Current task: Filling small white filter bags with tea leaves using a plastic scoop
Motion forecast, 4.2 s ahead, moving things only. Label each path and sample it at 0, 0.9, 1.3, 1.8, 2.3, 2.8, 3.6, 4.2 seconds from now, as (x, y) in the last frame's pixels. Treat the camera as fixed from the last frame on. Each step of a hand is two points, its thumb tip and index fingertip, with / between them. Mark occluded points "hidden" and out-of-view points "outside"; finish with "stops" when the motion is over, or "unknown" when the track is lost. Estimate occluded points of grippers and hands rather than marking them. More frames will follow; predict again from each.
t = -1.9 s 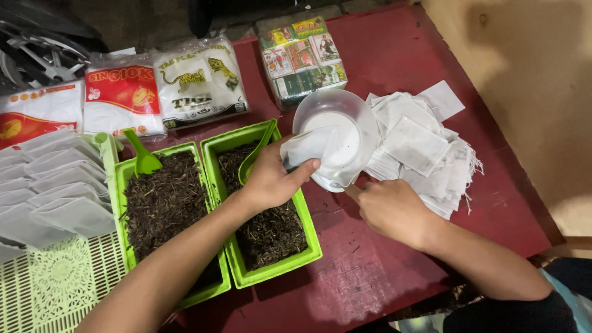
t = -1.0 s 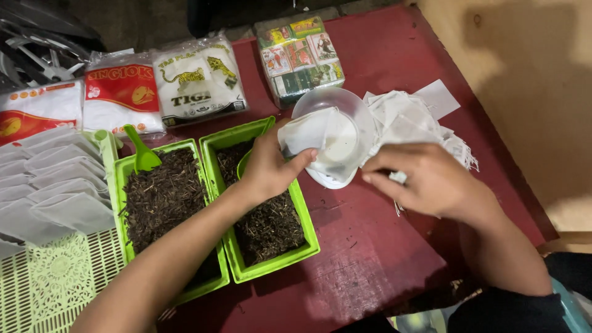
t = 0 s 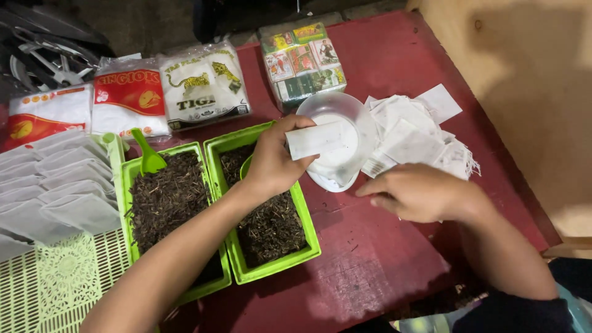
white filter bag: (314, 141) (316, 131) (314, 132) (314, 132) (308, 121) (325, 126) (327, 119) (329, 112)
left hand: (317, 148)/(315, 126) (315, 124)/(322, 142) (316, 125)/(321, 142) (318, 128)/(323, 143) (324, 141)/(320, 137) (336, 146)/(327, 123) (332, 138)/(328, 124) (315, 137)/(301, 97)
right hand: (372, 198)/(363, 201) (370, 200)/(347, 187) (368, 204)/(347, 188) (370, 200)/(347, 186) (379, 189)/(369, 181) (337, 113)/(336, 102) (337, 108)/(333, 101) (340, 116)/(338, 90)

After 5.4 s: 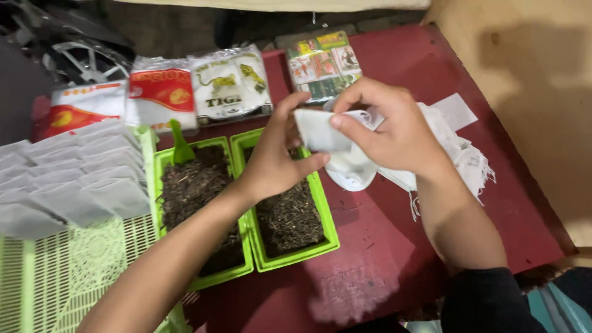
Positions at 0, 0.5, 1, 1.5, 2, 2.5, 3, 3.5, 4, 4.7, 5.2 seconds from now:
white filter bag: (323, 130) (204, 198) (128, 220) (99, 210) (69, 217) (77, 220) (79, 211) (79, 210) (78, 212) stops
left hand: (328, 160)/(308, 96) (217, 216)/(206, 190) (150, 229)/(145, 210) (107, 236)/(99, 212) (79, 235)/(69, 222) (75, 229)/(72, 222) (96, 237)/(69, 221) (72, 225)/(68, 225) (84, 224)/(73, 224) (77, 224)/(73, 222) (63, 228)/(54, 235)
right hand: (332, 119)/(334, 111) (203, 200)/(202, 182) (136, 237)/(94, 184) (106, 225)/(104, 219) (84, 212)/(76, 200) (84, 212)/(101, 210) (88, 194)/(88, 193) (77, 194)/(81, 192) (64, 195)/(70, 194) (74, 183)/(70, 184) (99, 180)/(98, 171)

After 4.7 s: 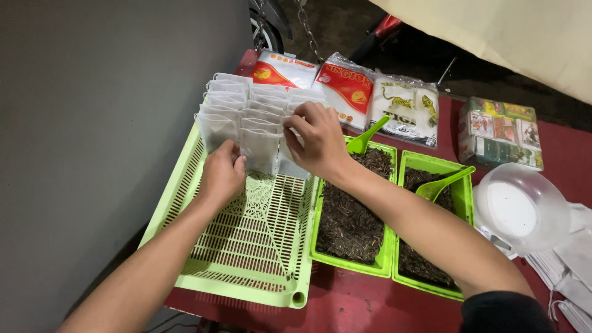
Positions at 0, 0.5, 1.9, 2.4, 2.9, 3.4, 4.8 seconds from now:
white filter bag: outside outside outside outside (587, 245) outside (414, 199)
left hand: (244, 158)/(240, 155) (251, 158)/(243, 159) (567, 257)/(586, 242) (561, 269)/(585, 251) (558, 276)/(577, 252) (590, 265)/outside (412, 197)/(410, 191)
right hand: (287, 129)/(287, 128) (318, 136)/(321, 128) (585, 262)/(588, 249) (577, 258)/(578, 257) (579, 258)/(577, 259) outside (430, 203)/(442, 194)

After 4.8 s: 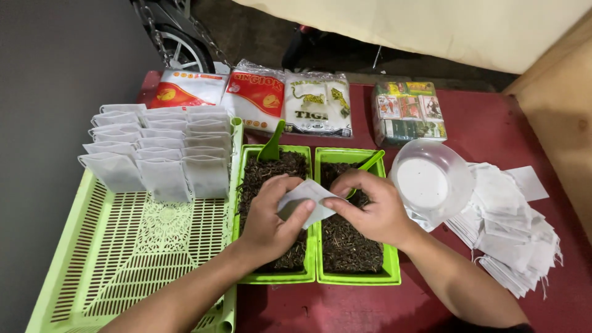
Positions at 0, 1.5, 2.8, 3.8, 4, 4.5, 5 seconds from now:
white filter bag: (308, 201) (323, 221) (323, 226) (318, 216) (317, 221) (308, 218) (309, 210)
left hand: (307, 199)/(307, 192) (312, 207)/(312, 218) (316, 209)/(314, 220) (323, 236)/(322, 184) (320, 235)/(322, 194) (318, 223)/(313, 198) (300, 216)/(313, 185)
right hand: (325, 200)/(333, 190) (324, 201)/(328, 197) (320, 218)/(340, 221) (314, 253)/(302, 213) (316, 261)/(308, 222) (316, 251)/(307, 218) (318, 227)/(315, 228)

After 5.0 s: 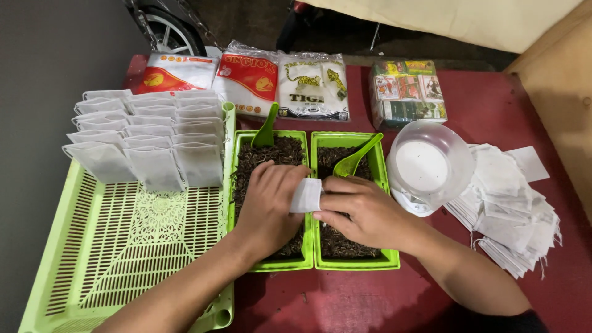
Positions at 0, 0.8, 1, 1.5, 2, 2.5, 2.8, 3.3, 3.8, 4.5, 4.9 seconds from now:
white filter bag: (306, 196) (303, 201) (303, 201) (299, 200) (300, 202) (301, 204) (301, 203) (302, 204) stops
green plastic scoop: (355, 157) (355, 157) (355, 157) (350, 163) (339, 173) (349, 177) (338, 172) (339, 161) (361, 183) (347, 202) (342, 207)
left hand: (298, 203)/(309, 171) (315, 214)/(310, 182) (310, 207)/(307, 186) (308, 204)/(302, 187) (306, 205)/(303, 189) (307, 205)/(305, 191) (305, 205)/(305, 191) (306, 206)/(306, 193) (308, 208)/(308, 195) stops
right hand: (316, 213)/(313, 214) (311, 210)/(308, 208) (311, 223)/(303, 209) (350, 165)/(350, 162) (340, 164)/(342, 161) (362, 173)/(363, 161) (334, 167)/(335, 160) (338, 167)/(336, 160) (356, 174)/(358, 175) (343, 190)/(339, 192) (340, 196)/(336, 198)

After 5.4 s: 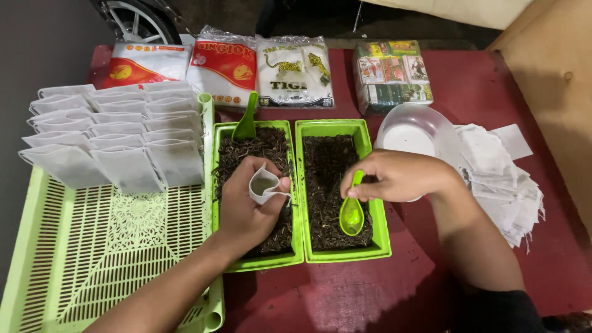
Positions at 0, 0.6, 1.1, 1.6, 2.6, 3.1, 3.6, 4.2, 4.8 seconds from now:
white filter bag: (265, 186) (275, 190) (274, 191) (276, 192) (279, 193) (278, 192) (278, 192) (294, 172) (306, 182)
green plastic scoop: (352, 205) (360, 203) (336, 157) (352, 132) (338, 154) (351, 145) (354, 143) (359, 142) (353, 147)
left hand: (285, 183)/(277, 177) (295, 188)/(285, 180) (295, 190)/(286, 179) (294, 190)/(285, 176) (295, 191)/(288, 171) (292, 193)/(284, 165) (296, 195)/(286, 183) (310, 181)/(297, 161) (322, 193)/(303, 162)
right hand: (347, 194)/(347, 198) (351, 192)/(363, 196) (336, 146)/(333, 144) (357, 136)/(355, 129) (338, 148)/(340, 162) (357, 125)/(361, 143) (362, 117)/(363, 132) (367, 115)/(365, 126) (366, 121)/(362, 134)

